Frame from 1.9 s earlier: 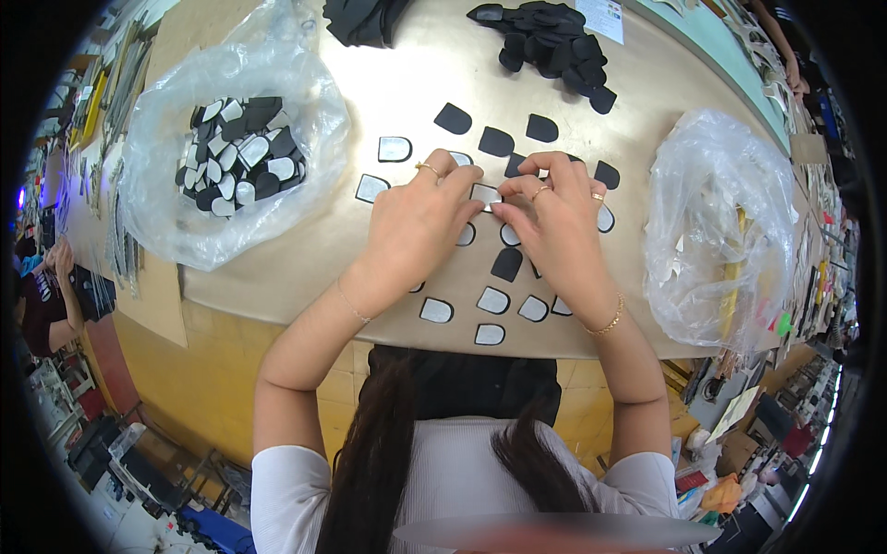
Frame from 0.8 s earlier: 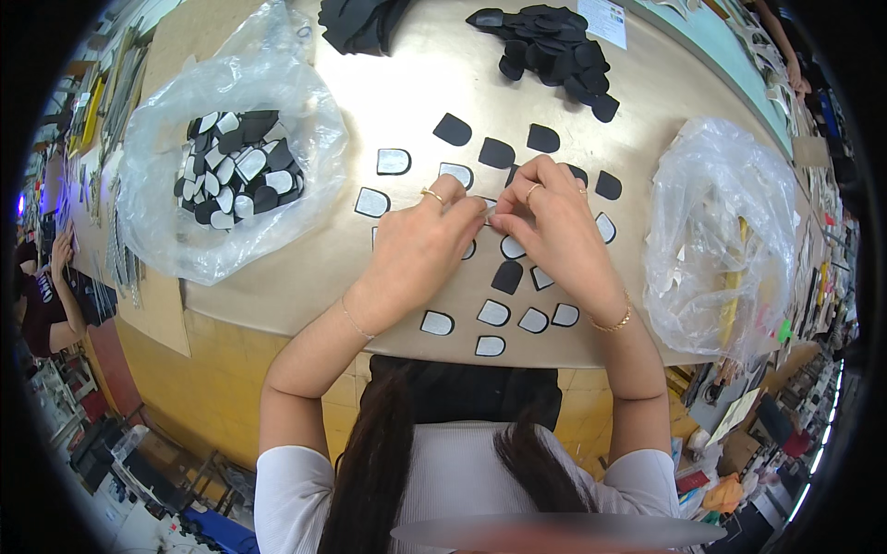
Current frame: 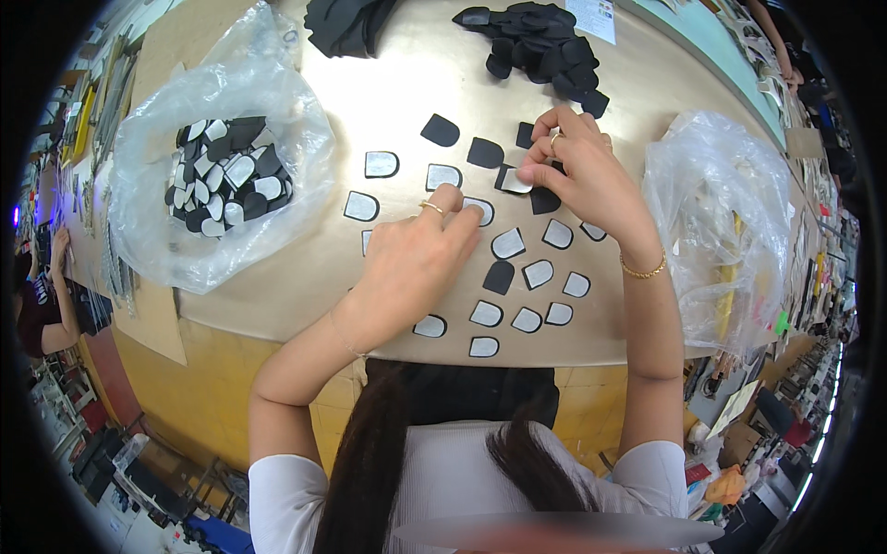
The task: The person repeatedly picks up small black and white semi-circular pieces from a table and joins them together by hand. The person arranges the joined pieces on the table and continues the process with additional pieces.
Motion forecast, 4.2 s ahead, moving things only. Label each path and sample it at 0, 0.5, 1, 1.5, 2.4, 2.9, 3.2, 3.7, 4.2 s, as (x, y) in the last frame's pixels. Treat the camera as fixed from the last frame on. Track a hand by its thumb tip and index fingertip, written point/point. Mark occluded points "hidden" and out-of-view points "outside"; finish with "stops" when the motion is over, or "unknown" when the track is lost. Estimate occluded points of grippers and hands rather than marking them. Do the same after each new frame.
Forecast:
small stack of white semi-circular pieces: (516, 180) (508, 181) (510, 179) (511, 178) (509, 177) (512, 180) (510, 180) (510, 152) (485, 153)
left hand: (475, 238)/(472, 216) (494, 246)/(491, 205) (505, 242)/(498, 191) (507, 236)/(508, 191) (471, 221)/(496, 188) (467, 228)/(491, 193) (468, 232)/(490, 196) (471, 230)/(495, 194) (450, 227)/(471, 178)
right hand: (525, 171)/(536, 174) (518, 173)/(529, 175) (523, 173)/(528, 179) (539, 184)/(553, 167) (538, 205)/(521, 176) (522, 186)/(527, 175) (518, 186)/(527, 178) (517, 149)/(524, 146) (485, 146)/(497, 152)

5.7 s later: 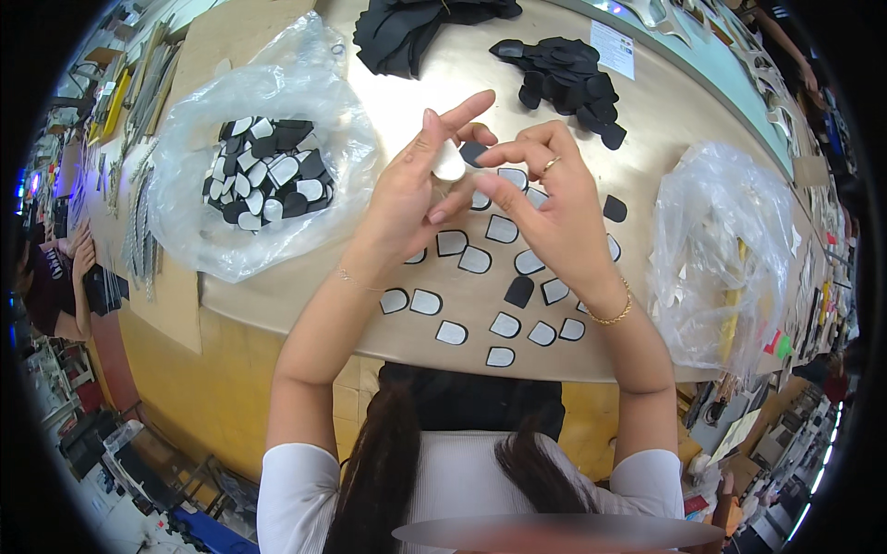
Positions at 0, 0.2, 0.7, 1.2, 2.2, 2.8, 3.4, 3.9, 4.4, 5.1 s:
small stack of white semi-circular pieces: (448, 162) (454, 157) (458, 159) (488, 150) (477, 149) (478, 147) (477, 148) (489, 144) (478, 147) (474, 150)
left hand: (419, 103)/(487, 101) (418, 102)/(488, 97) (419, 107)/(491, 100) (478, 135)/(507, 140) (452, 202)/(442, 197) (458, 207)/(450, 200) (460, 213)/(450, 207) (461, 211)/(455, 201) (473, 224)/(465, 215) (469, 223)/(464, 212)
right hand: (487, 174)/(498, 160) (474, 169)/(480, 159) (474, 161)/(475, 172) (493, 156)/(502, 150) (484, 147)/(499, 153) (502, 141)/(515, 133) (486, 148)/(498, 147) (495, 143)/(506, 148) (488, 139)/(495, 141) (496, 150)/(493, 140)

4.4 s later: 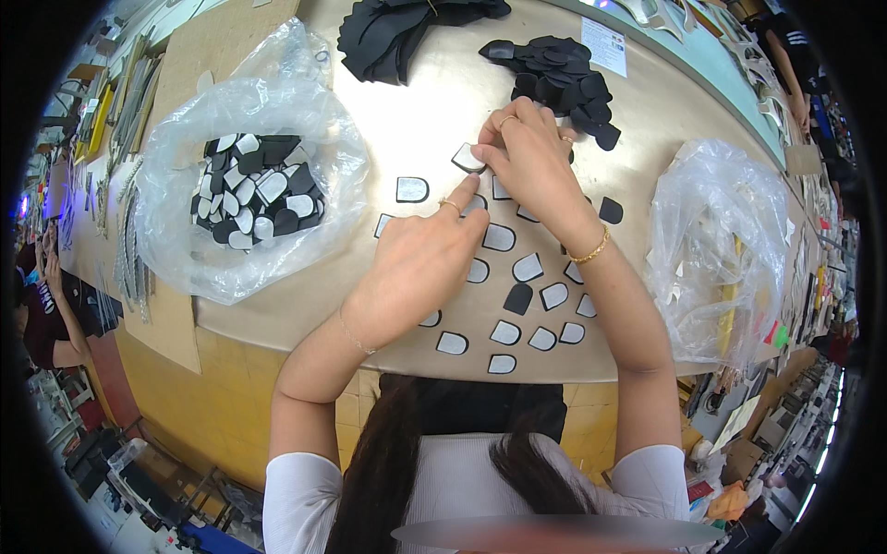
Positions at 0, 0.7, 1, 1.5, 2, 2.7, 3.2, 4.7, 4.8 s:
small stack of white semi-circular pieces: (470, 158) (467, 162) (592, 186) (565, 239) (561, 241) (567, 239) (566, 238) (569, 203) (569, 204)
left hand: (469, 238)/(460, 230) (464, 237)/(459, 226) (474, 233)/(468, 225) (522, 304)/(523, 292) (523, 303)/(524, 292) (517, 293)/(537, 283) (524, 302)/(534, 293) (535, 261)/(537, 254) (534, 261)/(537, 253)
right hand: (481, 149)/(487, 151) (489, 161)/(486, 151) (604, 188)/(596, 183) (573, 236)/(575, 235) (571, 235)/(573, 236) (581, 238)/(594, 228) (573, 243)/(582, 232) (577, 199)/(583, 199) (578, 200)/(586, 198)

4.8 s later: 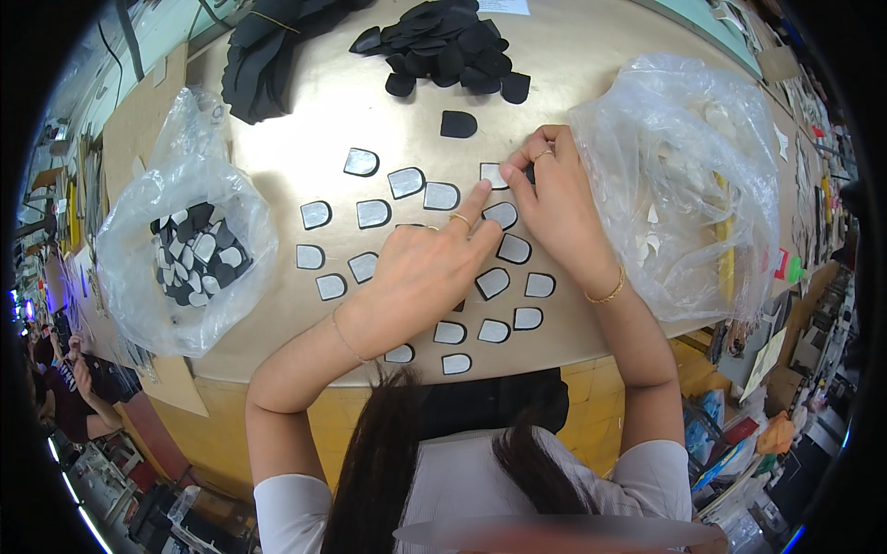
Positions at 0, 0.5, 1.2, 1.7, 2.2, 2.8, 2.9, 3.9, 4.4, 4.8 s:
small stack of white semi-circular pieces: (493, 176) (494, 176) (509, 173) (507, 194) (548, 166) (541, 169) (540, 169) (539, 168) (541, 168) (540, 131)
left hand: (468, 248)/(466, 241) (461, 248)/(470, 237) (477, 249)/(476, 238) (469, 232)/(464, 225) (499, 238)/(491, 227) (505, 236)/(498, 224) (505, 236)/(500, 224) (504, 237)/(499, 226) (504, 230)/(502, 214) (511, 229)/(507, 214)
right hand: (506, 168)/(516, 163) (500, 176)/(510, 161) (521, 170)/(531, 164) (523, 185)/(529, 180) (555, 160)/(557, 164) (547, 160)/(553, 166) (546, 159)/(553, 168) (539, 162)/(553, 167) (547, 160)/(561, 159) (548, 128)/(558, 131)

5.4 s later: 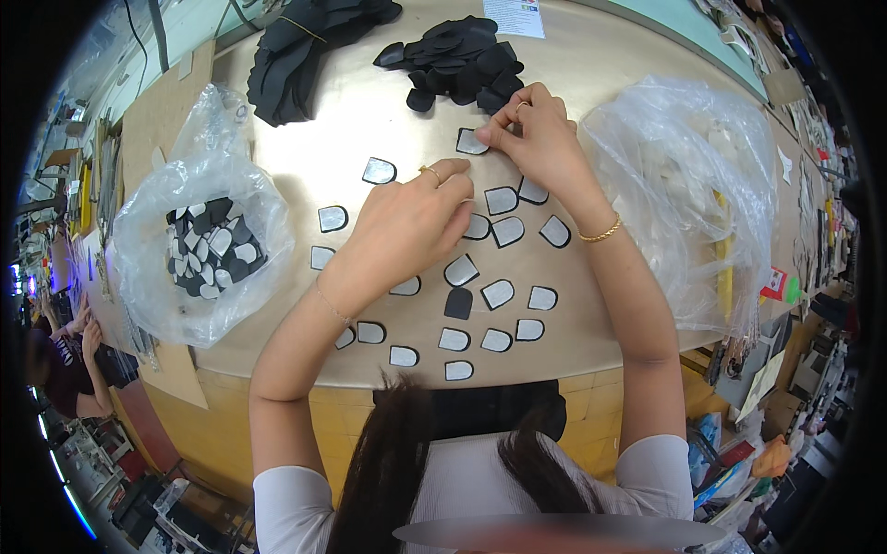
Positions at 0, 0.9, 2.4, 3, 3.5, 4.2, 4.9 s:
bunch of joined black and white pieces: hidden hidden (431, 258) (391, 251) (373, 260) (359, 227) hidden
left hand: (463, 208)/(455, 201) (464, 207)/(456, 198) (306, 192)/(316, 188) (277, 195)/(297, 195) (304, 174)/(320, 177) (270, 268)/(295, 274) (215, 365)/(230, 365)
right hand: (476, 134)/(494, 136) (476, 133)/(498, 124) (472, 360)/(495, 276) (358, 205)/(348, 138) (382, 323)/(353, 236) (344, 235)/(344, 210) (355, 276)/(326, 192)

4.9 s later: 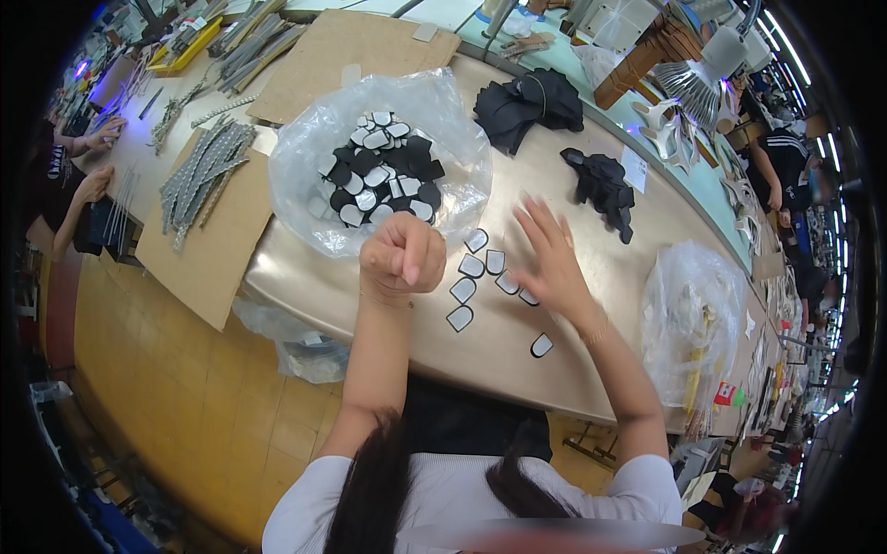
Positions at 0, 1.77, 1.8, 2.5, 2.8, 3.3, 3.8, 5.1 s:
small bunch of joined black and white pieces: (485, 273) (463, 288) (466, 283) (469, 276) (459, 241) hidden hidden hidden
pile of black semi-circular pieces: (603, 187) (603, 187) (603, 187) (603, 187) (603, 187) (603, 187) (598, 181) (610, 287)
left hand: (401, 270)/(414, 280) (365, 174)/(375, 148) (363, 173)/(371, 146) (359, 176)/(366, 156) (352, 177)/(361, 155) (388, 172)/(402, 157) (494, 198)/(507, 196) (581, 232)/(575, 211)
right hand: (501, 278)/(516, 211) (460, 268)/(477, 273) (459, 250)/(476, 257) (471, 285)/(469, 264) (459, 254)/(459, 226) (591, 153)/(599, 143) (584, 201)/(613, 170) (606, 297)/(603, 275)

